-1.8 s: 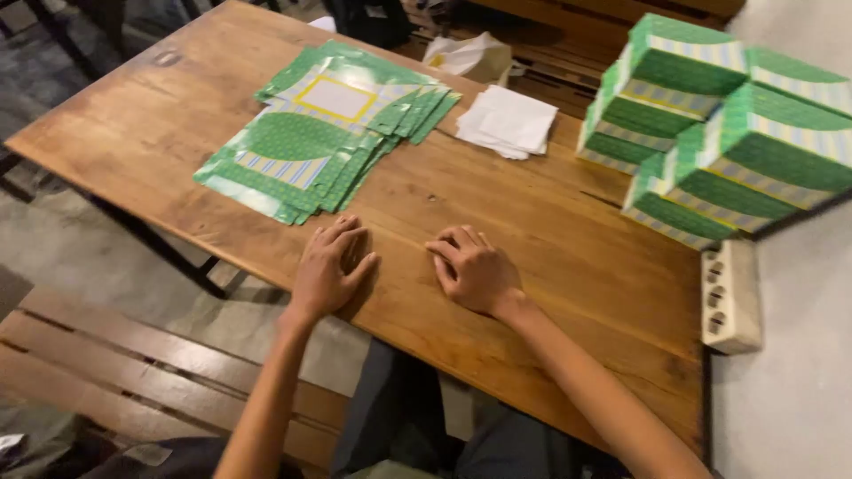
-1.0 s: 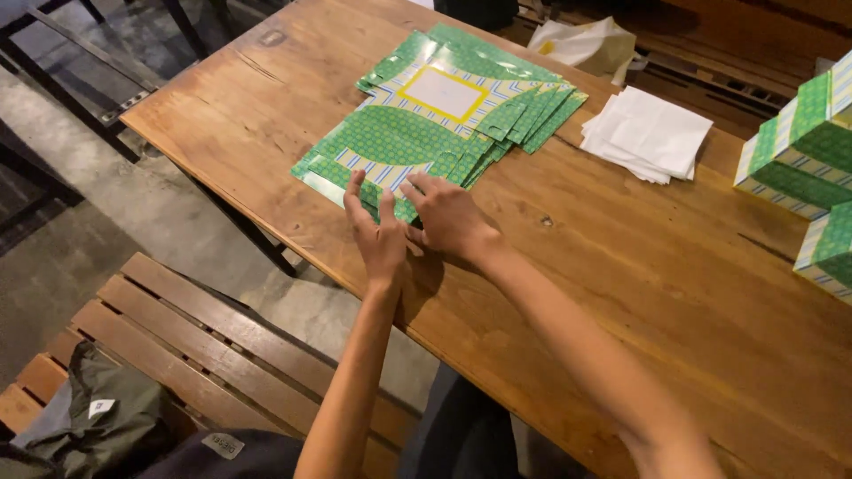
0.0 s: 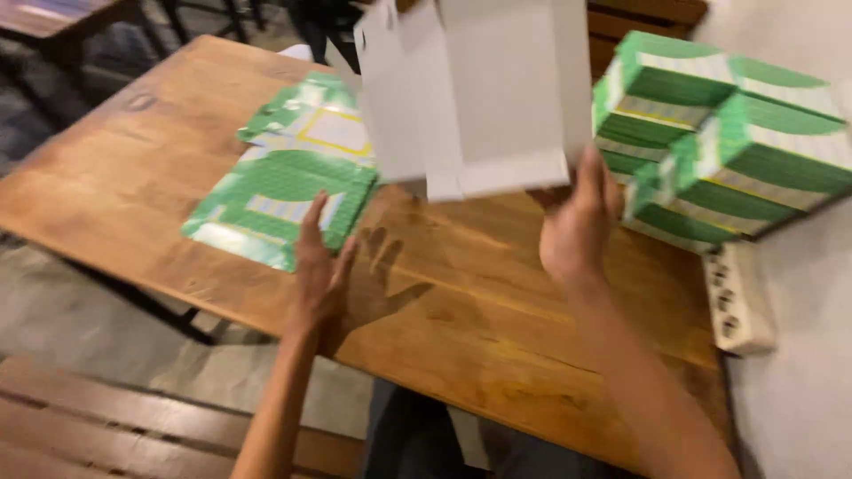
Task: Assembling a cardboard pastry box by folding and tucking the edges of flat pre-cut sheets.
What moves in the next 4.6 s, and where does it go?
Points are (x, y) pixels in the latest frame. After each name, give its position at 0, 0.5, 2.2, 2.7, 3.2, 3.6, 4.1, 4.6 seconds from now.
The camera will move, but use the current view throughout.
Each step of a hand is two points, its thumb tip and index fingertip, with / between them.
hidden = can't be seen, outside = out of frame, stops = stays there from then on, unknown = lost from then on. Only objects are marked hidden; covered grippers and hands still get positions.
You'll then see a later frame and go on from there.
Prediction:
green patterned pre-cut cardboard box sheet: (466, 93) (567, 273) (553, 302) (553, 301) (553, 306) (556, 311) (546, 306) (548, 312)
left hand: (352, 239)/(322, 197) (450, 275)/(432, 226) unknown
right hand: (591, 151)/(572, 148) (682, 366)/(678, 397) (602, 374)/(610, 341) (603, 374)/(610, 340) (610, 376)/(609, 345) (537, 342)/(544, 303) (628, 347)/(635, 316) (627, 363)/(641, 330)

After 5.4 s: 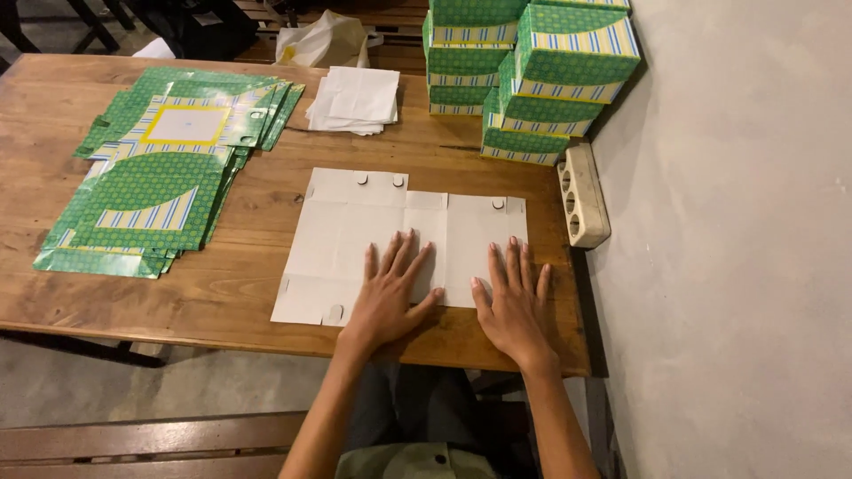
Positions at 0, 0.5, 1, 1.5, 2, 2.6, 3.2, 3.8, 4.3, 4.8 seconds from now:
left hand: (444, 294)/(433, 245) (432, 279)/(413, 241) (414, 259)/(407, 234) (343, 238)/(321, 209) (368, 223)/(336, 197) (398, 240)/(378, 199) (339, 241)/(316, 210) (337, 246)/(315, 213) (467, 314)/(457, 248) (475, 325)/(483, 282)
right hand: (473, 279)/(490, 247) (473, 284)/(489, 252) (415, 260)/(412, 229) (464, 227)/(476, 199) (476, 223)/(496, 197) (476, 222)/(496, 197) (421, 274)/(425, 241) (507, 289)/(522, 258) (509, 288)/(523, 257) (519, 283)/(523, 263)

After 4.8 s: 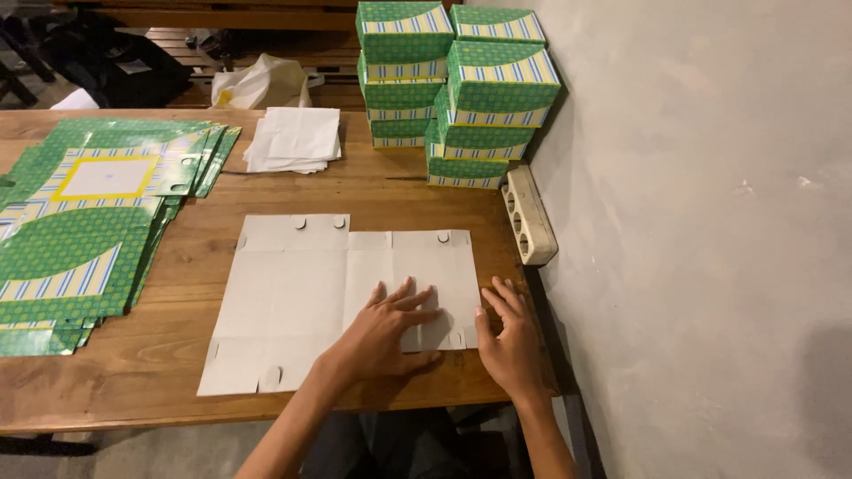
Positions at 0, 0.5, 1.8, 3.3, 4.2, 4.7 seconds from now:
green patterned pre-cut cardboard box sheet: (350, 295) (347, 297) (337, 305) (321, 311) stops
left hand: (439, 358)/(442, 312) (427, 350)/(438, 324) (424, 337)/(420, 306) (430, 314)/(430, 270) stops
right hand: (479, 310)/(480, 288) (476, 309)/(478, 288) (466, 309)/(459, 300) (432, 288)/(446, 254) (436, 301)/(449, 266) (439, 333)/(450, 293)

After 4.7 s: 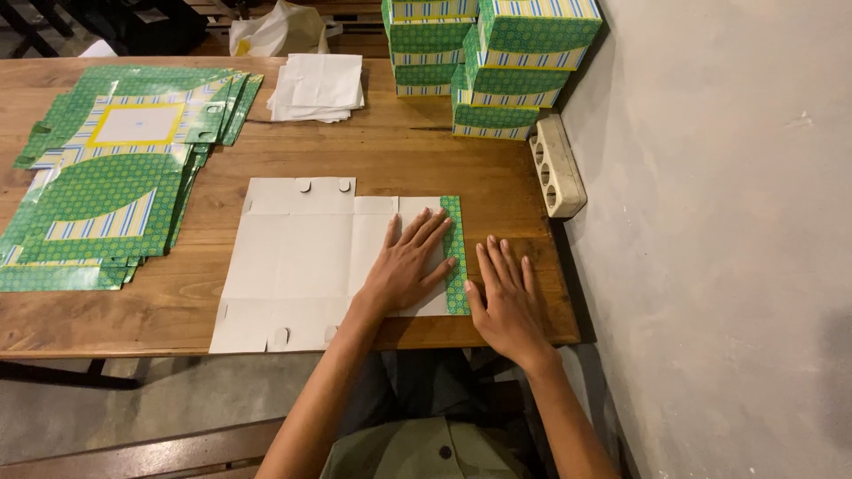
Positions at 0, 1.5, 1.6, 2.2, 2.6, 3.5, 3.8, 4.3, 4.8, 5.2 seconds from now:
left hand: (455, 261)/(451, 220) (456, 261)/(449, 220) (454, 261)/(450, 219) (456, 260)/(451, 220) (452, 252)/(444, 212) (444, 261)/(449, 221) (443, 259)/(449, 220) (445, 258)/(444, 210) (416, 237)/(417, 196) (387, 215)/(394, 189)
right hand: (465, 281)/(476, 244) (459, 264)/(475, 231) (462, 276)/(475, 240) (458, 243)/(474, 214) (448, 205)/(476, 177) (455, 284)/(475, 244) (453, 273)/(474, 234) (449, 201)/(472, 175) (461, 267)/(434, 243) (469, 247)/(462, 242)

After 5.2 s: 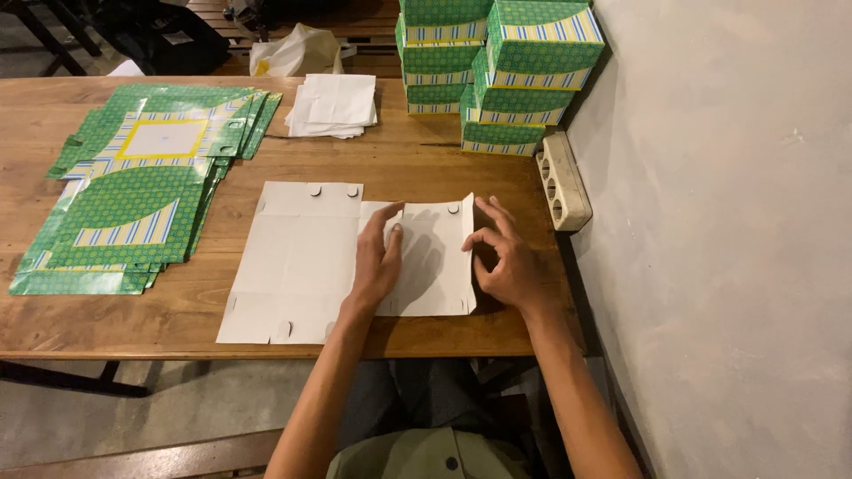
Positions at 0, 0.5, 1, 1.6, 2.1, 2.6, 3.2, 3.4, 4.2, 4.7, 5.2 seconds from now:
green patterned pre-cut cardboard box sheet: (358, 261) (368, 258) (385, 266) (371, 246) (375, 249) (376, 253) (371, 253) stops
left hand: (395, 226)/(402, 201) (390, 268)/(388, 238) (301, 382)/(272, 331) (185, 284)/(171, 282) (273, 220)/(250, 187) (455, 255)/(454, 217) (465, 239)/(456, 214) (471, 256)/(460, 209) (464, 261)/(461, 221) stops
right hand: (474, 258)/(467, 252) (464, 253)/(479, 246) (488, 234)/(495, 236) (500, 222)/(507, 233) (471, 231)/(486, 249) (473, 237)/(486, 236) (480, 233)/(470, 225) (479, 237)/(464, 233) (471, 246)/(472, 228) (467, 283)/(475, 247) (471, 250)/(482, 219)

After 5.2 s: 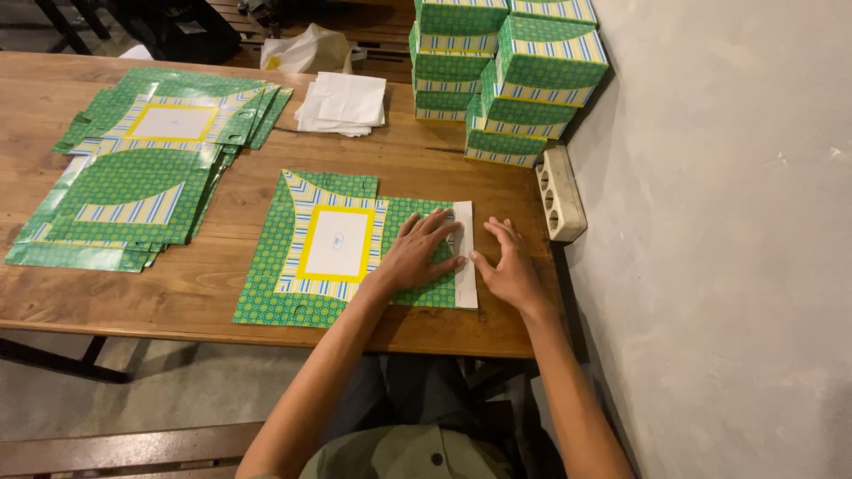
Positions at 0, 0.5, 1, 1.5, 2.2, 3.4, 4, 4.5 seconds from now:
left hand: (464, 263)/(461, 226) (464, 262)/(460, 228) (463, 262)/(459, 226) (463, 261)/(459, 226) (463, 259)/(460, 225) (461, 259)/(459, 225) (464, 261)/(460, 226) (454, 244)/(454, 213)
right hand: (470, 254)/(483, 226) (471, 218)/(488, 197) (465, 263)/(489, 235) (467, 279)/(490, 252) (469, 213)/(489, 195) (464, 275)/(479, 251) (469, 216)/(479, 202) (467, 254)/(473, 231)

